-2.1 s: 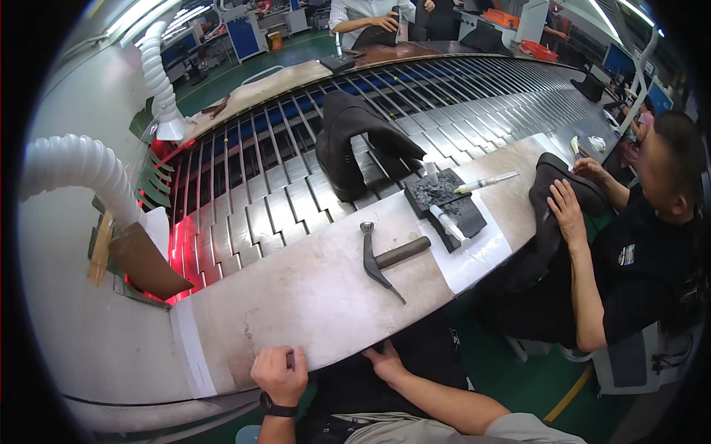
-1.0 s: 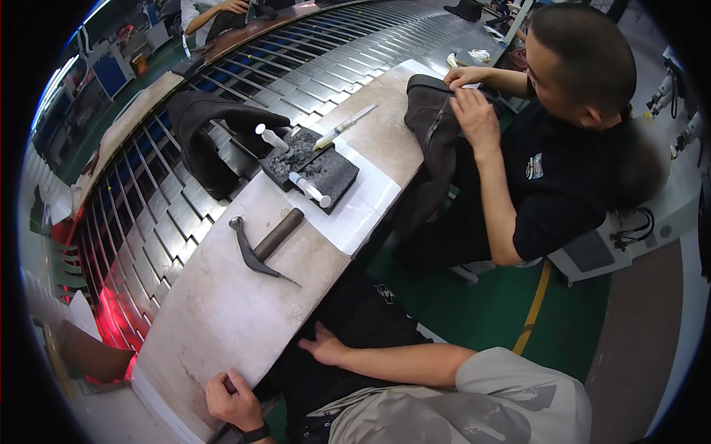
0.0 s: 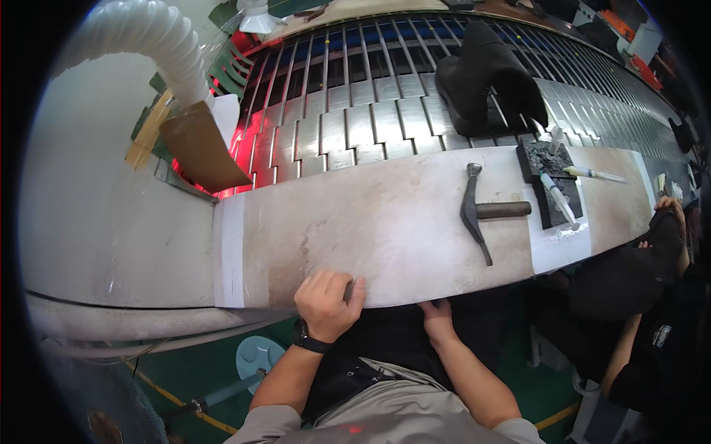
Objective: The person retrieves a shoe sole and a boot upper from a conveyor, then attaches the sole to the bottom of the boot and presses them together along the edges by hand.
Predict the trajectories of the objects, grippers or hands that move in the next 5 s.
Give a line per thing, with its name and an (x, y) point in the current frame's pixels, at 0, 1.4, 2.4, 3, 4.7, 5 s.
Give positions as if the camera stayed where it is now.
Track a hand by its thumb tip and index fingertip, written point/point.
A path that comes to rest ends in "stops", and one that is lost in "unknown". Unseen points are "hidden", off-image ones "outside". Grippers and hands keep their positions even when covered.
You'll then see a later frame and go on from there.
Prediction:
left hand: (357, 277)/(349, 282) (351, 277)/(343, 283) (338, 275)/(331, 280) (356, 275)/(347, 281) (237, 155)/(235, 152) (207, 162)/(204, 163)
right hand: (413, 294)/(427, 282) (414, 272)/(421, 259) (412, 282)/(417, 272) (416, 281)/(422, 264) (422, 290)/(425, 280) (422, 289)/(424, 278)

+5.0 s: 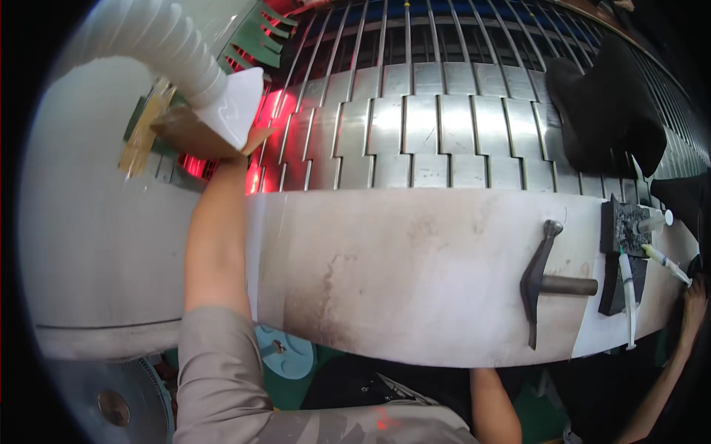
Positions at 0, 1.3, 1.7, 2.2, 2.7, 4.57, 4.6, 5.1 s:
black rubber shoe sole: hidden (405, 311) (417, 323) (409, 364) outside (399, 296) stops
left hand: (243, 135)/(240, 134) (392, 341)/(387, 264) (429, 248)/(406, 193) (398, 242)/(397, 199) outside/(305, 391) (381, 81)/(357, 70) (378, 73)/(355, 64) (302, 39)/(275, 43)
right hand: (460, 314)/(465, 300) (448, 319)/(457, 308) (442, 328)/(452, 324) (437, 408)/(440, 393) outside (517, 318)/(539, 290) (517, 320)/(540, 292) (517, 334)/(536, 308)

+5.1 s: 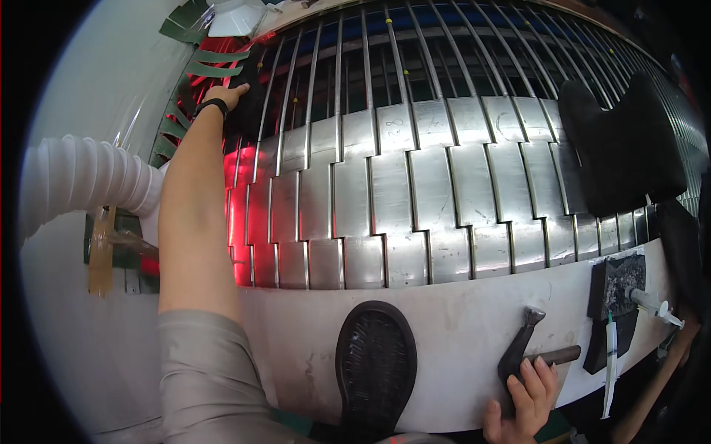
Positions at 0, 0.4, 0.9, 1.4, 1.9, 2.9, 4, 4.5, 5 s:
black rubber shoe sole: (374, 377) (374, 377) (374, 377) (374, 377) (374, 377) outside stops
black suede zippered boot upper: (247, 98) (280, 70) (95, 198) outside outside (476, 421) outside outside (474, 422)
left hand: (248, 85)/(222, 91) (271, 93)/(251, 66) (50, 281)/(52, 210) outside outside (356, 443)/(389, 409) outside outside (357, 436)/(359, 400)
right hand: (495, 399)/(514, 375) (485, 392)/(504, 370) (495, 437)/(513, 429) outside outside/(476, 435) (490, 406)/(456, 407) outside/(473, 418) (490, 426)/(465, 425) (503, 400)/(475, 397)

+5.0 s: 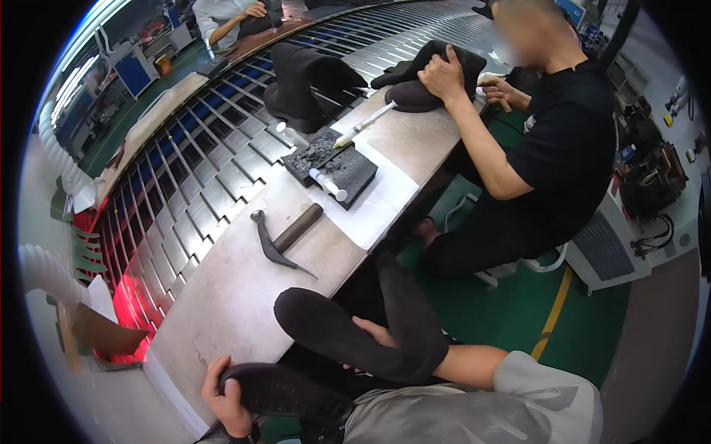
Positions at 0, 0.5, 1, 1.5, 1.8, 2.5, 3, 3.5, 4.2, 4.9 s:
black rubber shoe sole: (284, 391) (291, 396) (227, 400) (220, 396) (225, 396) (230, 389) (230, 388) (232, 370) (231, 357) (265, 351)
black suede zippered boot upper: (372, 339) (370, 333) (382, 330) (369, 385) (337, 406) (336, 407) (333, 402) (348, 379) (329, 392) (345, 363)
left hand: (236, 377)/(228, 356) (212, 385)/(255, 352) (228, 426)/(214, 332) outside/(231, 334) (296, 441)/(235, 339) (292, 429)/(238, 337) (287, 419)/(245, 332) (264, 374)/(246, 339) (284, 368)/(235, 332) (304, 369)/(264, 337)
right hand: (367, 303)/(349, 321) (356, 313)/(334, 343) (373, 310)/(343, 344) (337, 357)/(316, 389) (334, 366)/(319, 393) (329, 371)/(321, 391) (320, 380)/(318, 396) (348, 349)/(332, 367) (314, 388)/(310, 364) (336, 375)/(337, 397)

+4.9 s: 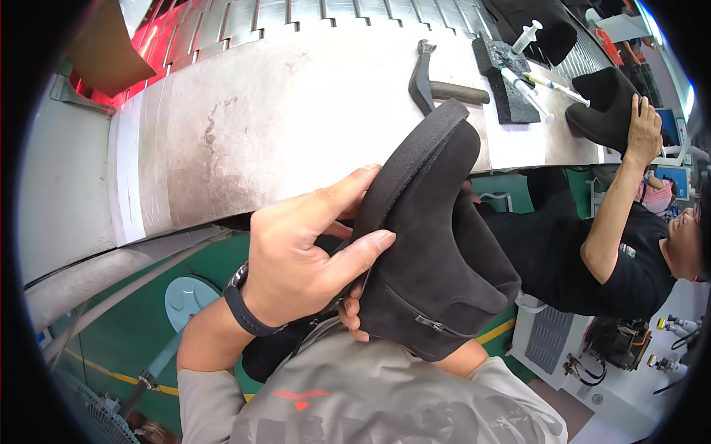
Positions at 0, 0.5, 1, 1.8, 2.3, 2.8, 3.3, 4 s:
black rubber shoe sole: (394, 183) (329, 227) (362, 177) (314, 291) (356, 231) (358, 233) (321, 273) (452, 3)
black suede zippered boot upper: (433, 261) (407, 273) (403, 272) (399, 281) (419, 278) (418, 282) (399, 305) (399, 118)
left hand: (379, 236)/(372, 162) (362, 180)/(370, 145) (367, 204)/(356, 135) (393, 193)/(391, 113) (344, 142)/(390, 126) (344, 148)/(382, 126) (285, 39)/(402, 163) (448, 156)/outside
right hand: (384, 264)/(362, 291) (370, 278)/(352, 304) (375, 262)/(335, 285) (370, 288)/(339, 299) (396, 266)/(359, 318) (386, 277)/(351, 310) (366, 320)/(339, 336) (326, 173)/(357, 136)

